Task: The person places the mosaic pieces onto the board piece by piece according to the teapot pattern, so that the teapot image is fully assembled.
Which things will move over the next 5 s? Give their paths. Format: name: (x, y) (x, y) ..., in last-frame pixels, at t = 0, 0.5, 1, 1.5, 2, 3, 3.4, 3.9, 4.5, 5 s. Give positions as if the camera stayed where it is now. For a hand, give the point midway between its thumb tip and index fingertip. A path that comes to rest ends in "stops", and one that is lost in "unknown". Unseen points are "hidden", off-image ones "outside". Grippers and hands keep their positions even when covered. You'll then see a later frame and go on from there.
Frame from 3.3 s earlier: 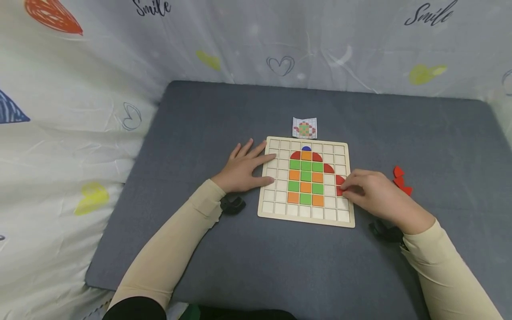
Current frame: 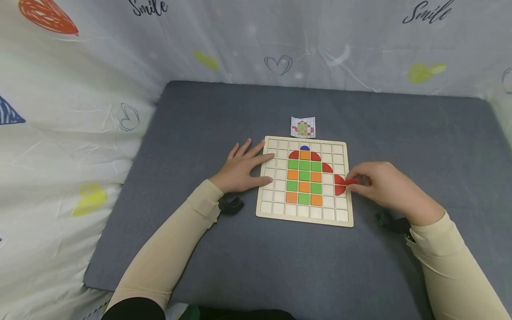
red quarter-circle mosaic piece: (350, 182) (335, 192) (331, 199) stops
red quarter-circle mosaic piece: (397, 181) (397, 181) (397, 181) (397, 181) (397, 181) hidden hidden hidden (391, 178) (363, 165)
right hand: (345, 187) (333, 197) (328, 201) (325, 202) (323, 201) (344, 189) (369, 178) (389, 179) (390, 179) (360, 166)

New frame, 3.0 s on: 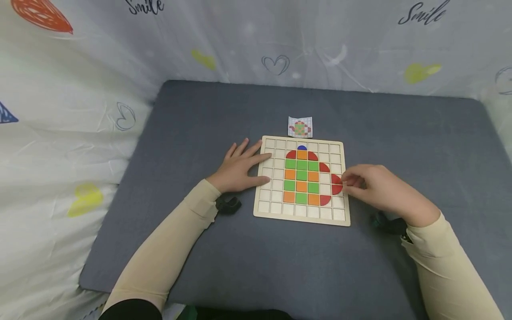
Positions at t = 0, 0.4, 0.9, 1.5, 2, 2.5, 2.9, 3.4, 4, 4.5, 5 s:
red quarter-circle mosaic piece: hidden hidden hidden (387, 177) (360, 164) (328, 158) (307, 161) (285, 166) (277, 171) stops
right hand: (341, 188) (366, 178) (386, 178) (386, 178) (357, 166) (325, 161) (305, 163) (284, 167) (274, 172) (274, 173) (287, 169)

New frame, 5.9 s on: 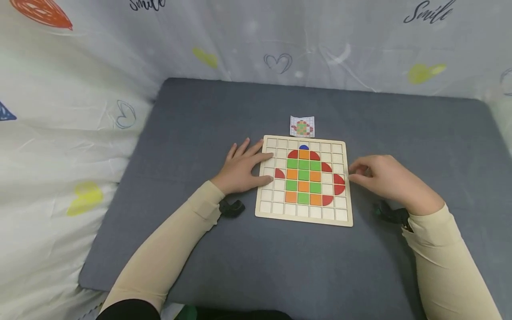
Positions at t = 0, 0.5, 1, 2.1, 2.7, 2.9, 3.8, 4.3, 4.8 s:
red quarter-circle mosaic piece: hidden hidden (384, 191) (367, 173) (325, 163) (310, 166) (270, 172) stops
right hand: (347, 176) (377, 189) (381, 194) (358, 177) (319, 169) (306, 168) (269, 173) stops

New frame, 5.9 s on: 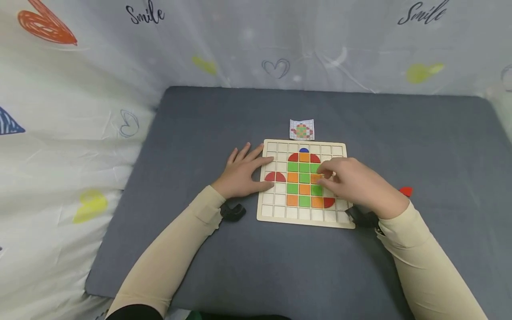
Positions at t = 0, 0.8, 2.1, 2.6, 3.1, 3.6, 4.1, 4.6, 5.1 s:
red quarter-circle mosaic piece: (406, 191) hidden (403, 188) (382, 189) (335, 184) (290, 187) (280, 187) stops
right hand: (317, 181) (375, 184) (395, 190) (375, 193) (333, 188) (289, 191) (278, 193) (277, 196) (278, 191)

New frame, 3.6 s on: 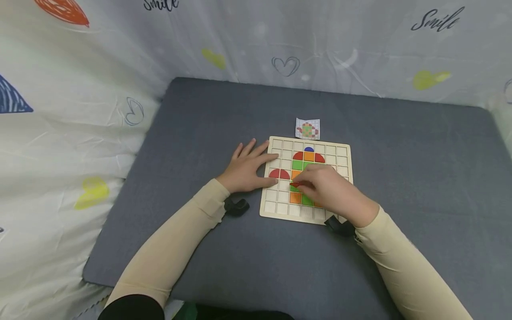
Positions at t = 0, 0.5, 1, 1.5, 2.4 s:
red quarter-circle mosaic piece: (297, 184) (286, 184) (284, 187) (284, 184) hidden
right hand: (293, 188) (282, 190) (281, 193) (282, 188) unknown

